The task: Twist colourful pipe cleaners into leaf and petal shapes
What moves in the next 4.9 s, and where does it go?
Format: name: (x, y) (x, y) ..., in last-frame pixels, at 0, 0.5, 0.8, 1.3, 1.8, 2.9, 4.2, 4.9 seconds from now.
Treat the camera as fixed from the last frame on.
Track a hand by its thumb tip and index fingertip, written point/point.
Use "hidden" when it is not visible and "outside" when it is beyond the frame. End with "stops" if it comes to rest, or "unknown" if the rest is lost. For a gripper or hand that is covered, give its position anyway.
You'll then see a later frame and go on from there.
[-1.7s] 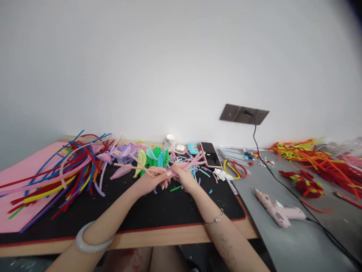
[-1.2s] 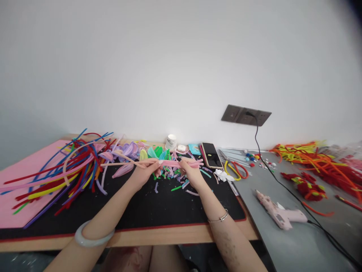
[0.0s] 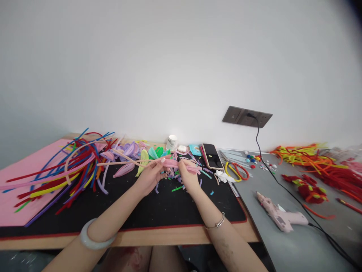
bunch of pink pipe cleaners: (170, 163) (166, 165) (158, 166) (164, 171) (168, 167) (170, 176) (169, 184) (172, 185)
left hand: (166, 159)/(170, 157) (163, 156)/(167, 160) (159, 155)/(162, 161) (168, 163)/(165, 170) (165, 159)/(165, 161) (164, 164)/(170, 160) (167, 174)/(166, 176) (166, 171)/(166, 172)
right hand: (179, 160)/(183, 171) (170, 168)/(172, 178) (168, 170)/(168, 171) (167, 175)/(168, 166) (170, 170)/(169, 167) (170, 172)/(168, 170) (167, 177)/(171, 182) (166, 175)/(169, 183)

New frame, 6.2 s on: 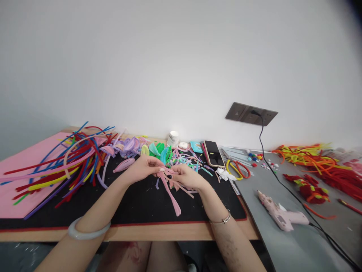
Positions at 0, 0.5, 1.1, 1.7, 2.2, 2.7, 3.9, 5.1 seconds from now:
bunch of pink pipe cleaners: (169, 184) (170, 182) (167, 164) (166, 164) (171, 172) (168, 162) (169, 187) (165, 173)
left hand: (165, 169)/(165, 168) (165, 168)/(165, 168) (160, 158)/(158, 158) (166, 161)/(165, 161) (167, 162)/(166, 162) (161, 156)/(160, 157) (164, 168)/(163, 170) (166, 156)/(163, 166)
right hand: (169, 178)/(170, 180) (172, 182)/(167, 177) (177, 172)/(173, 163) (170, 167)/(164, 166) (168, 167)/(170, 172) (177, 164)/(178, 170) (162, 174)/(169, 182) (161, 175)/(163, 183)

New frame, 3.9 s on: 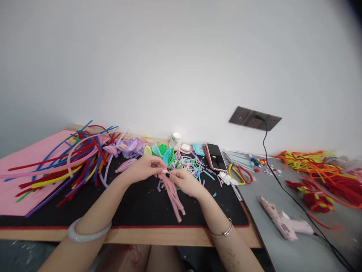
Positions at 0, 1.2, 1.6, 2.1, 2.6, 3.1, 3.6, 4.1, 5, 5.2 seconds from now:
bunch of pink pipe cleaners: (171, 190) (168, 176) (167, 172) (168, 172) (167, 171) (169, 171) (169, 170) (168, 173) (171, 177) (173, 180)
left hand: (167, 170)/(166, 172) (169, 158)/(166, 168) (175, 166)/(171, 178) (172, 165)/(169, 172) (172, 164)/(168, 173) (172, 166)/(171, 167) (171, 165)/(165, 169) (172, 165)/(168, 169) (170, 179)/(167, 180) (179, 183)/(169, 192)
right hand: (165, 177)/(172, 185) (164, 177)/(165, 185) (164, 180)/(163, 183) (166, 174)/(164, 179) (166, 177)/(166, 179) (167, 177)/(167, 175) (165, 178)/(166, 179) (165, 181)/(166, 188) (181, 181)/(182, 189) (179, 182)/(181, 190)

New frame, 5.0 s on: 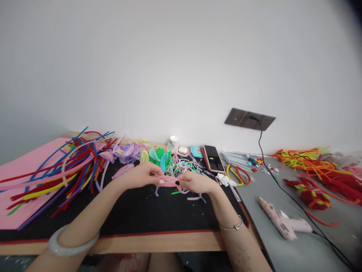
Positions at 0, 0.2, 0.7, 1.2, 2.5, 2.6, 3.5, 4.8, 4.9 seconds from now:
bunch of pink pipe cleaners: (169, 181) (170, 184) (165, 185) (156, 189) (149, 195) (149, 195) (155, 195) (145, 185) hidden
scissors with yellow and red handles: (235, 171) (235, 171) (235, 171) (235, 171) (235, 171) (235, 171) (235, 171) (244, 161) (242, 162)
left hand: (167, 183)/(164, 184) (176, 187)/(166, 196) (177, 190)/(166, 196) (178, 181)/(167, 189) (172, 181)/(163, 191) (171, 176)/(162, 187) (171, 187)/(160, 198) (158, 173)/(154, 183) unknown
right hand: (178, 184)/(180, 192) (176, 185)/(178, 194) (180, 186)/(179, 195) (182, 186)/(177, 193) (178, 184)/(174, 190) (177, 182)/(173, 185) (177, 190)/(173, 197) (244, 168)/(246, 172) (235, 163)/(236, 171)

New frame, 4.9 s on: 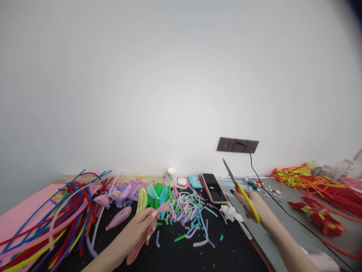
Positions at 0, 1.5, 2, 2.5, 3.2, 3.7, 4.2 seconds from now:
bunch of pink pipe cleaners: hidden (161, 223) (164, 216) (168, 212) (170, 215) (173, 215) (170, 208)
scissors with yellow and red handles: (240, 190) (196, 232) (199, 227) (192, 207) (204, 208) stops
right hand: (233, 192)/(237, 200) (188, 230)/(196, 244) (191, 223)/(205, 239) (194, 205)/(197, 205) (178, 207)/(181, 213) (180, 206)/(186, 210) (180, 195)/(181, 202)

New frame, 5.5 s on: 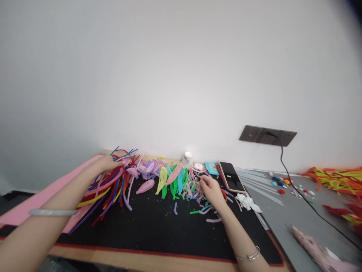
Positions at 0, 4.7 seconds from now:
right hand: (201, 180)/(198, 185) (206, 189)/(205, 196)

